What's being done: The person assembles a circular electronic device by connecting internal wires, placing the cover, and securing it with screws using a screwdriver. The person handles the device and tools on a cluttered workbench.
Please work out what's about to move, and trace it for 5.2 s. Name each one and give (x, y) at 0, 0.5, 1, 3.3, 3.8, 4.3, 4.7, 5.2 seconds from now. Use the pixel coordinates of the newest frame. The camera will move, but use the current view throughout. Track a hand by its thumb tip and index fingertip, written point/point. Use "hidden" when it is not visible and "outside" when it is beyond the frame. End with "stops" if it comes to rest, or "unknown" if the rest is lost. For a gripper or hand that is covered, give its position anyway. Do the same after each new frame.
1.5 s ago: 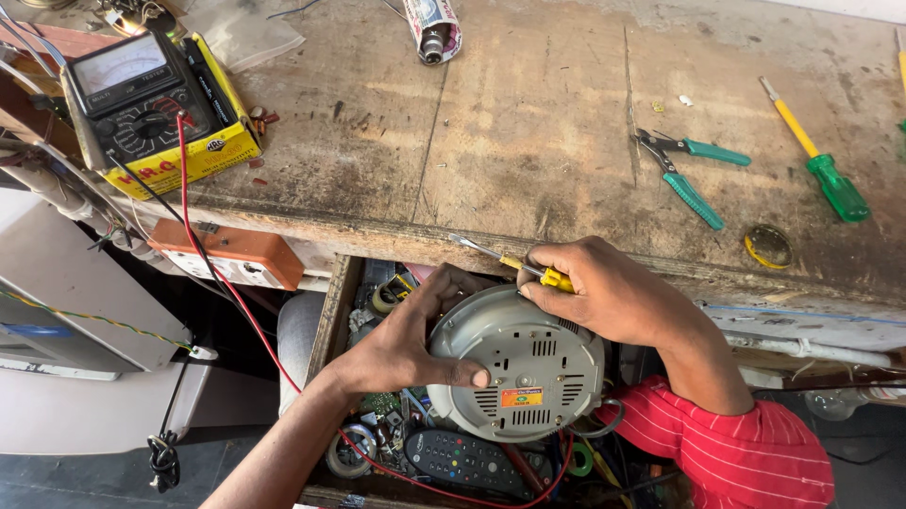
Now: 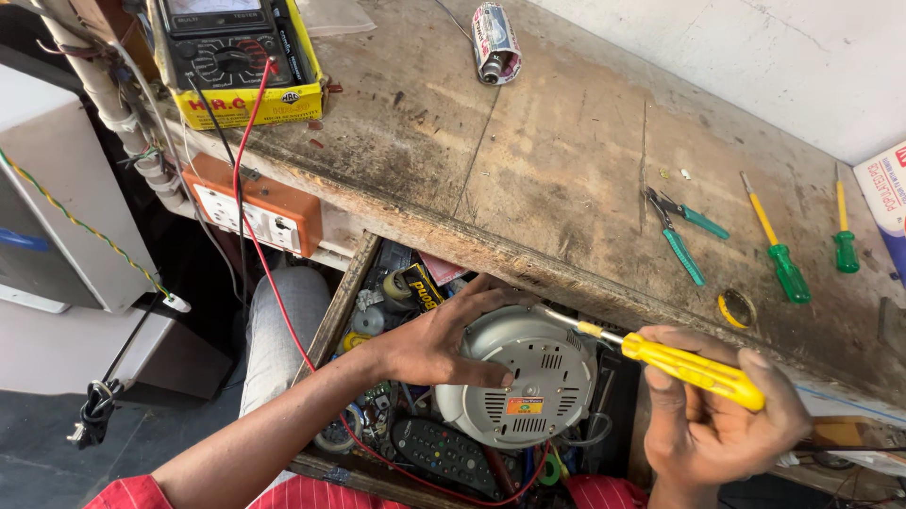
yellow-handled screwdriver: (658, 356) (640, 355) (638, 356) hidden hidden (626, 338) (627, 353) (620, 363)
right hand: (660, 364)/(752, 364) (635, 364)/(716, 352) (633, 365)/(712, 354) unknown

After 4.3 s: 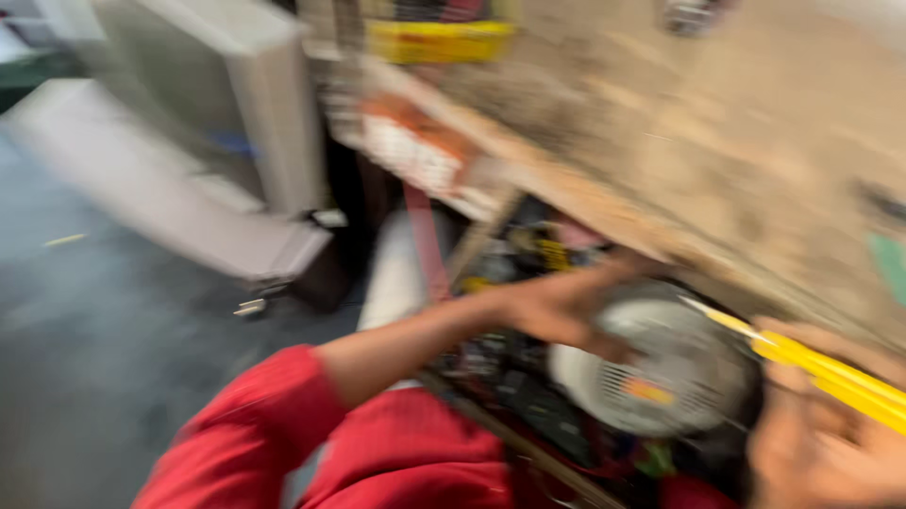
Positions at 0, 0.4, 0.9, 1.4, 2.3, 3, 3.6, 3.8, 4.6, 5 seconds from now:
round grey electronic device: (651, 362) (647, 361) (646, 361) (646, 361) (650, 373) (660, 381) stops
yellow-handled screwdriver: (800, 356) (803, 372) (793, 380) (788, 381) (779, 450) (734, 489) (722, 481) (723, 480) (723, 474) (725, 468)
left hand: (619, 362)/(657, 273) (622, 369)/(675, 262) (623, 369)/(675, 267) (628, 368)/(672, 258) (624, 401)/(643, 283) (637, 407)/(650, 308) stops
right hand: (802, 364)/outside (782, 372)/outside (767, 381)/outside (762, 376)/(881, 391) (761, 439)/(804, 430) (728, 482)/(732, 445) (716, 489)/(745, 465) (720, 479)/(739, 453) (715, 461)/(763, 443) (719, 452)/(749, 424)

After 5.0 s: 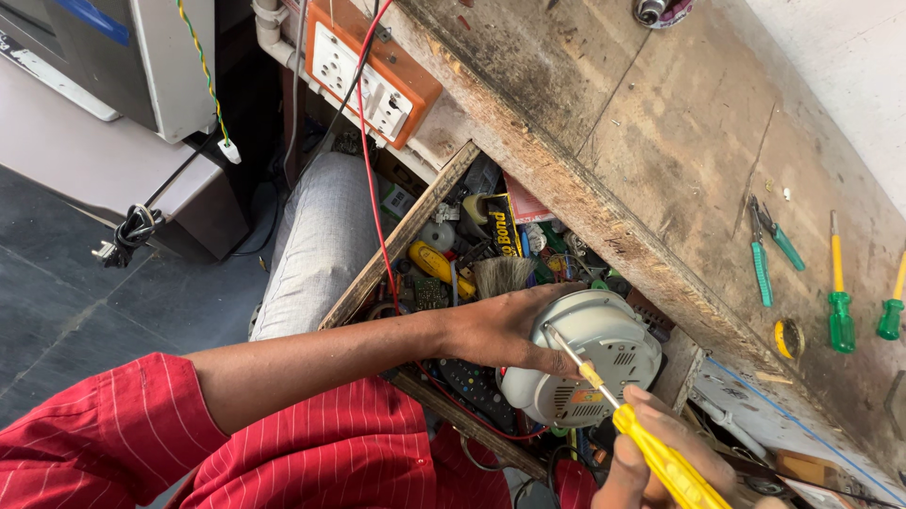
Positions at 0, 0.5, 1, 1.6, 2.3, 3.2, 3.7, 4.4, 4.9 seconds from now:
yellow-handled screwdriver: (640, 436) (646, 431) (641, 429) (650, 419) (641, 424) (640, 420) (649, 415) (634, 423) (629, 423)
right hand: (638, 422)/(661, 397) (640, 421)/(671, 405) (628, 414)/(672, 404) (636, 423)/(671, 407) (624, 409)/(661, 399) (627, 423)/(654, 415) (633, 411)/(686, 409) (726, 438)/(647, 397) (643, 430)/(635, 407)

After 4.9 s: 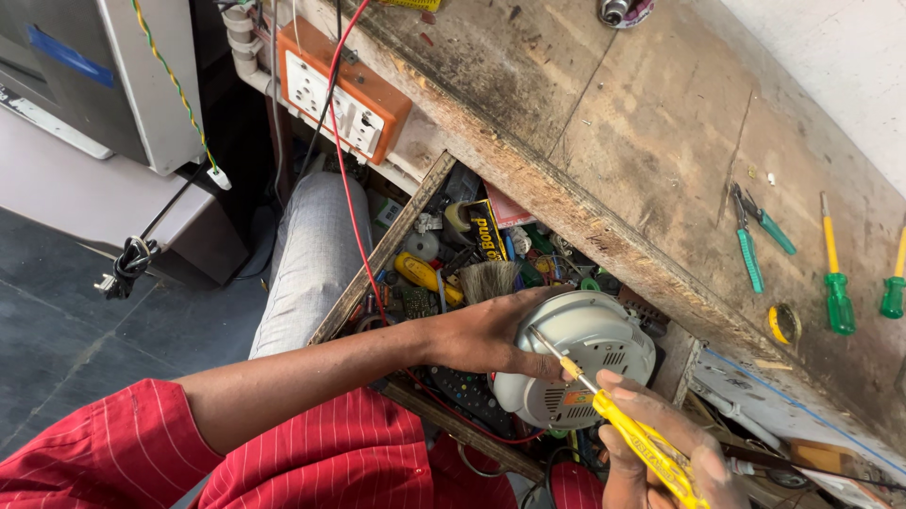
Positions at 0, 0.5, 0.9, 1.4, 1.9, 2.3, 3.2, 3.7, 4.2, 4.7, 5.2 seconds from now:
round grey electronic device: (578, 359) (580, 360) (580, 366) (586, 367) (588, 374) (587, 378) (491, 259) (476, 123) (541, 94) (574, 98) (577, 86)
yellow-handled screwdriver: (620, 418) (609, 420) (601, 408) (606, 408) (593, 389) (612, 391) (668, 173) (620, 91) (611, 89) (683, 128) (652, 172)
left hand: (559, 379)/(567, 287) (553, 377)/(568, 290) (547, 367)/(559, 293) (550, 383)/(558, 296) (546, 389)/(546, 298) (557, 397)/(553, 299) (454, 204)/(461, 171) (418, 53)/(428, 31) (495, 23)/(489, 5) (540, 37)/(527, 10) (540, 24)/(534, 18)
right hand: (633, 424)/(626, 402) (699, 431)/(598, 392) (578, 396)/(669, 402) (563, 391)/(691, 414) (566, 385)/(638, 382) (592, 396)/(692, 399) (641, 177)/(654, 166) (597, 100)/(605, 108) (605, 111)/(612, 103) (651, 139)/(648, 135) (635, 148)/(637, 134)

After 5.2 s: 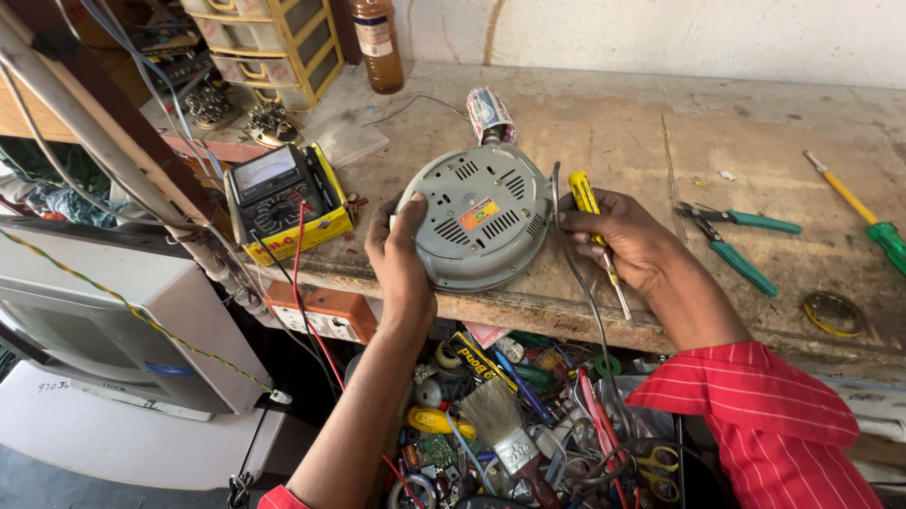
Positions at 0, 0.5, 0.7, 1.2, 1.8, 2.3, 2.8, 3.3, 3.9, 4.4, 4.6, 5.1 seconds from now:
round grey electronic device: (473, 218) (471, 218) (471, 215) (494, 208) (497, 204) (490, 204) (467, 205) (503, 195) (495, 202) stops
yellow-handled screwdriver: (596, 233) (593, 240) (596, 238) (635, 220) (531, 282) (547, 268) (547, 284) (547, 301) (607, 251) (534, 235) (526, 237) (521, 240)
left hand: (414, 202)/(417, 194) (415, 204)/(417, 195) (414, 204)/(406, 195) (438, 204)/(418, 191) (438, 207)/(427, 190) (461, 201)/(451, 192) (488, 209)/(463, 195) (470, 199)/(465, 184) (461, 209)/(437, 177) (467, 210)/(435, 177) stops
right hand: (566, 224)/(563, 212) (563, 227)/(563, 209) (567, 217)/(563, 211) (576, 227)/(578, 219) (497, 281)/(496, 266) (529, 275)/(528, 264) (522, 283)/(518, 271) (532, 298)/(521, 272) (603, 272)/(623, 193) (540, 232)/(582, 186) (536, 238)/(573, 196) (532, 238)/(564, 195)

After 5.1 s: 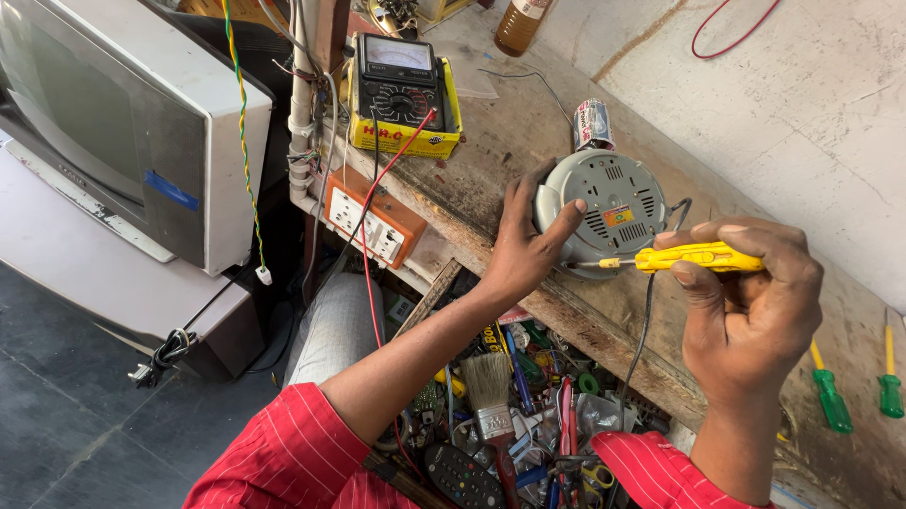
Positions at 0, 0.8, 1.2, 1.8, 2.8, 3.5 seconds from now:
left hand: (580, 208)/(553, 162) (582, 211)/(557, 161) (581, 213)/(558, 163) (580, 211)/(557, 163) (569, 213)/(553, 168) (558, 213)/(546, 167)
right hand: (678, 262)/(734, 243) (642, 259)/(738, 193) (638, 254)/(731, 196) (631, 255)/(723, 199) (630, 270)/(711, 197) (616, 283)/(684, 215)

